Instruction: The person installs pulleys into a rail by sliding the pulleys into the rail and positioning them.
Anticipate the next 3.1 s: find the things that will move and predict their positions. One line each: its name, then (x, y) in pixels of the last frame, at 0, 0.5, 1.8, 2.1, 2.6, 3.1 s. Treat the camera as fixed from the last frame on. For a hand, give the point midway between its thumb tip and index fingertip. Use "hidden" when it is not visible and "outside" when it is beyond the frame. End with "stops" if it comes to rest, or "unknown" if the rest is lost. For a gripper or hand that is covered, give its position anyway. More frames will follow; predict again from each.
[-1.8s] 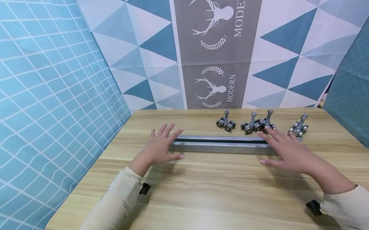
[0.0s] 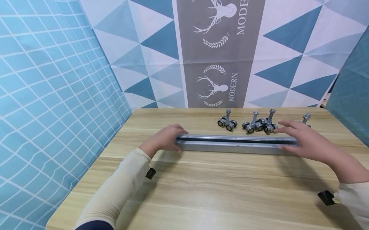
metal four-wheel pulley with bolt: (306, 119) (306, 119) (306, 119) (306, 119) (306, 119) (307, 127)
right hand: (277, 142) (280, 133) (299, 125) (303, 121) stops

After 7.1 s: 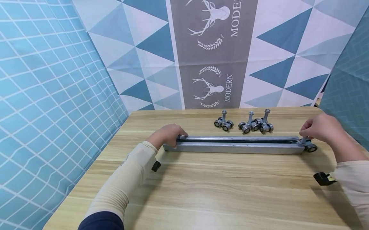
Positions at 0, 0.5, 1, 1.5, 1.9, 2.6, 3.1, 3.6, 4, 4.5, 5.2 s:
metal four-wheel pulley with bolt: hidden (303, 144) (296, 143) (287, 141) (279, 141) (273, 140) (268, 141) (262, 140) (258, 140) (253, 140) (246, 140)

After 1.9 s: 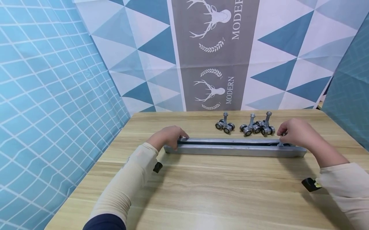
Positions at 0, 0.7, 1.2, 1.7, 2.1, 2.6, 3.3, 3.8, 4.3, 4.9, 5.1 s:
metal four-wheel pulley with bolt: (281, 144) (274, 143) (269, 143) (263, 143) (260, 142) (254, 142) (247, 142) (242, 143) (238, 142) (234, 142) (233, 142)
right hand: (279, 139) (272, 139) (266, 138) (260, 138) (256, 138) (251, 138) (244, 138) (239, 137) (235, 138) (230, 138) (229, 138)

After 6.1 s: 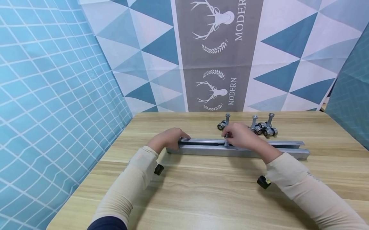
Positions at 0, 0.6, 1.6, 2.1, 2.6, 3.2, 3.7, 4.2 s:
metal four-wheel pulley with bolt: (226, 142) (221, 142) (213, 142) (208, 142) (201, 141) (195, 141) (192, 141) (188, 141)
left hand: (179, 144) (179, 144) (179, 144) (179, 145) (179, 145) (177, 145) (173, 144) (170, 144)
right hand: (222, 139) (216, 139) (207, 138) (202, 138) (196, 138) (189, 138) (186, 137) (181, 137)

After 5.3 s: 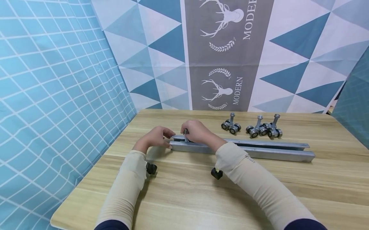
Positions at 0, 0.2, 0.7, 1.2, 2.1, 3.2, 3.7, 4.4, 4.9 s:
left hand: (170, 142) (170, 142) (169, 142) (174, 141) (178, 145) (181, 144) stops
right hand: (180, 134) (179, 134) (177, 134) (177, 133) (195, 139) (221, 134) (239, 129) (258, 124) (271, 119)

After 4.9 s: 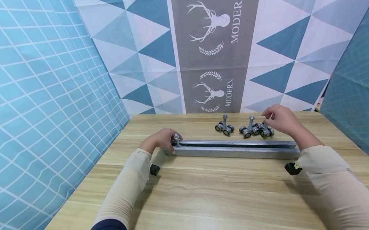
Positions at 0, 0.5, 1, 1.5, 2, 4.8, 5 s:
right hand: (261, 119) (265, 114) (264, 116) (265, 119) (271, 117) unknown

